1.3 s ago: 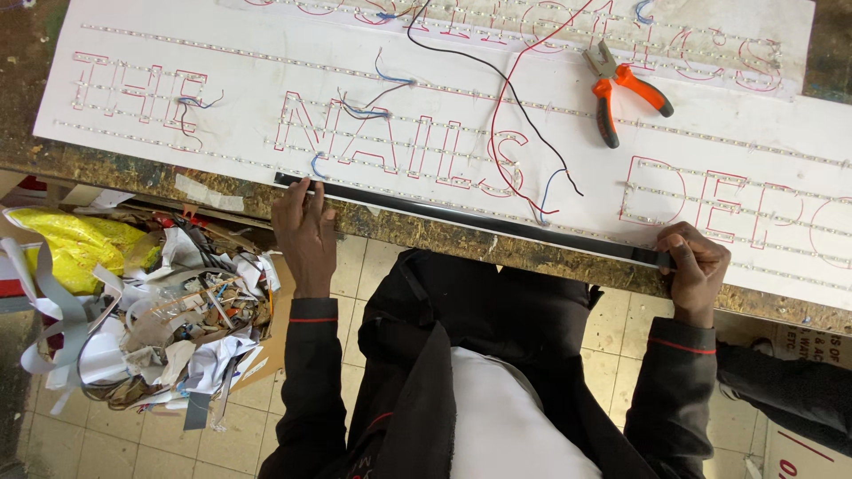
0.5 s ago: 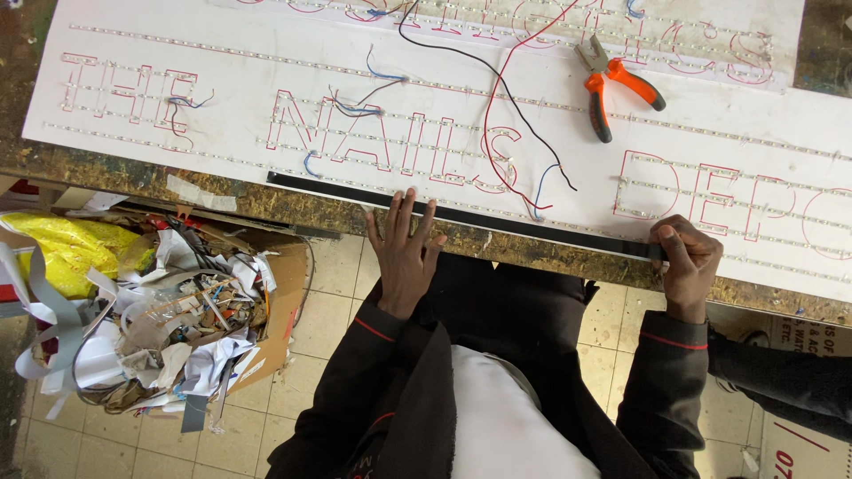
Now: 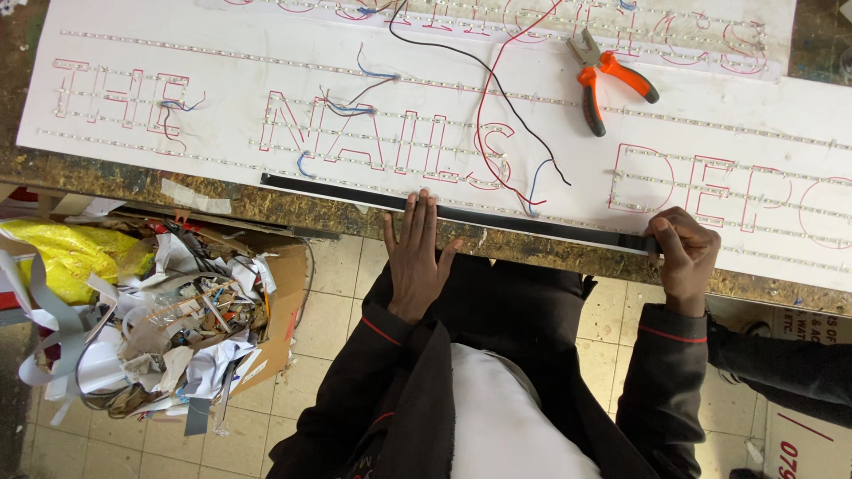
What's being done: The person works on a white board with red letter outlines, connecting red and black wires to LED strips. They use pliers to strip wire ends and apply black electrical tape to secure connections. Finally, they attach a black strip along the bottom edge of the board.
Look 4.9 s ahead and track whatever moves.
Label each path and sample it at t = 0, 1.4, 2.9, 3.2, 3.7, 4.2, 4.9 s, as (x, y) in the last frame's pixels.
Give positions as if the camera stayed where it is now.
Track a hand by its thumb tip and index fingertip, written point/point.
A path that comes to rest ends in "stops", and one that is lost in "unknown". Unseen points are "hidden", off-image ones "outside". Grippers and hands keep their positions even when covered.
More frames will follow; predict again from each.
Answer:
black electrical tape roll: (654, 245) (628, 240) (652, 240) (704, 251) (717, 271) (767, 265) (770, 271)
left hand: (461, 241)/(432, 198) (546, 272)/(537, 229) (548, 258)/(564, 228) (531, 259)/(566, 235) (534, 261)/(553, 232) (531, 255)/(555, 231) (531, 255)/(552, 227)
right hand: (656, 218)/(643, 244) (612, 223)/(619, 229) (626, 238)/(624, 225) (676, 252)/(692, 236) (707, 264)/(714, 256) (727, 265)/(754, 256) (735, 260)/(741, 259)

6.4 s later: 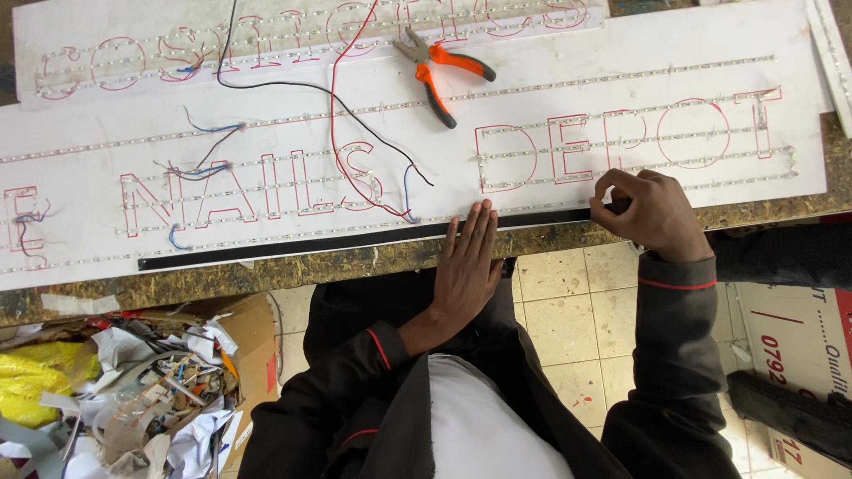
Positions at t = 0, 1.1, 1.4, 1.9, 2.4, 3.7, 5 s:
black electrical tape roll: (618, 208) (619, 208) (627, 212) (653, 205) stops
left hand: (503, 259)/(497, 210) (577, 239)/(591, 198) (576, 233)/(593, 195) (567, 234)/(598, 197) (569, 249)/(598, 204) (229, 257)/(176, 252) (466, 277)/(459, 234)
right hand: (594, 196)/(598, 192) (592, 196)/(598, 176) (614, 190)/(614, 194) (625, 192)/(627, 191) (677, 194)/(678, 172) (349, 285)/(389, 233) (446, 265)/(458, 239)

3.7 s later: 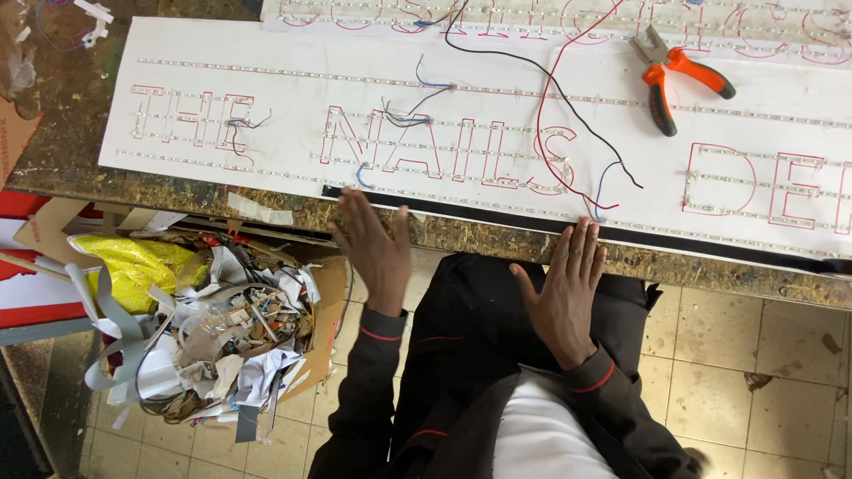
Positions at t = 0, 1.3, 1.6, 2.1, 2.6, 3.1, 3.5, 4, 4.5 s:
red wire: (547, 82) (547, 82) (547, 82) (552, 86) (531, 95) (537, 98) (514, 76) (506, 82) (535, 70)
black wire: (541, 67) (541, 67) (541, 67) (541, 67) (541, 67) (542, 82) (527, 69) (510, 76) (560, 50)
left hand: (407, 207)/(358, 190) (633, 291)/(642, 246) (595, 282)/(607, 242) (578, 200)/(586, 189) (546, 178)/(550, 167) (523, 87)/(573, 67) (506, 56)/(520, 67) (512, 63)/(500, 52) outside
right hand: (511, 264)/(569, 225) (624, 272)/(644, 250) (568, 273)/(600, 245) (589, 216)/(598, 200) (610, 200)/(611, 202) (610, 202)/(613, 198) (515, 169)/(559, 130) (519, 114)/(524, 119) (557, 121)/(560, 129)

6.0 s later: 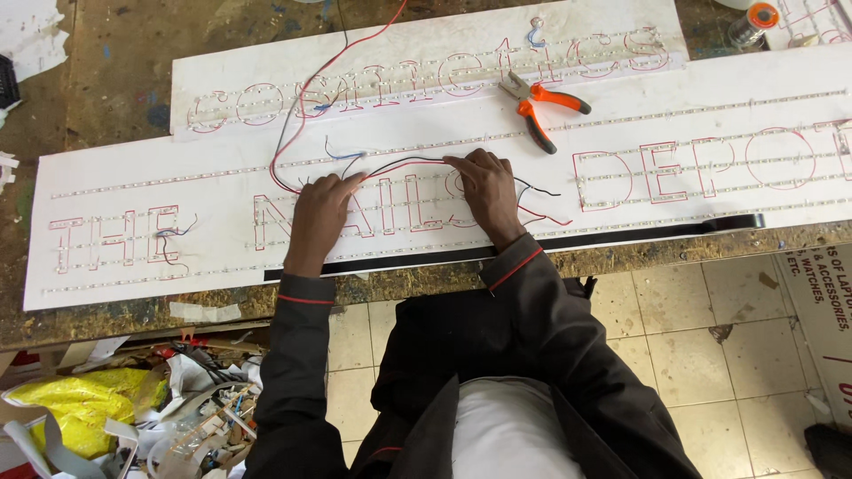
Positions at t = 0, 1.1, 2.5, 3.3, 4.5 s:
red wire: (399, 164) (415, 177) (396, 173) (352, 173) (387, 169)
black wire: (399, 160) (415, 176) (396, 171) (353, 174) (387, 171)
orange utility knife: hidden hidden (201, 133) (201, 133) (591, 272)
left hand: (349, 192)/(362, 176) (407, 181)/(410, 179) (358, 180)/(364, 178) (279, 157)/(278, 142) (556, 273)/(561, 259)
right hand: (460, 167)/(447, 161) (440, 176)/(438, 173) (451, 169)/(447, 170) (433, 178)/(434, 169) (585, 293)/(594, 250)

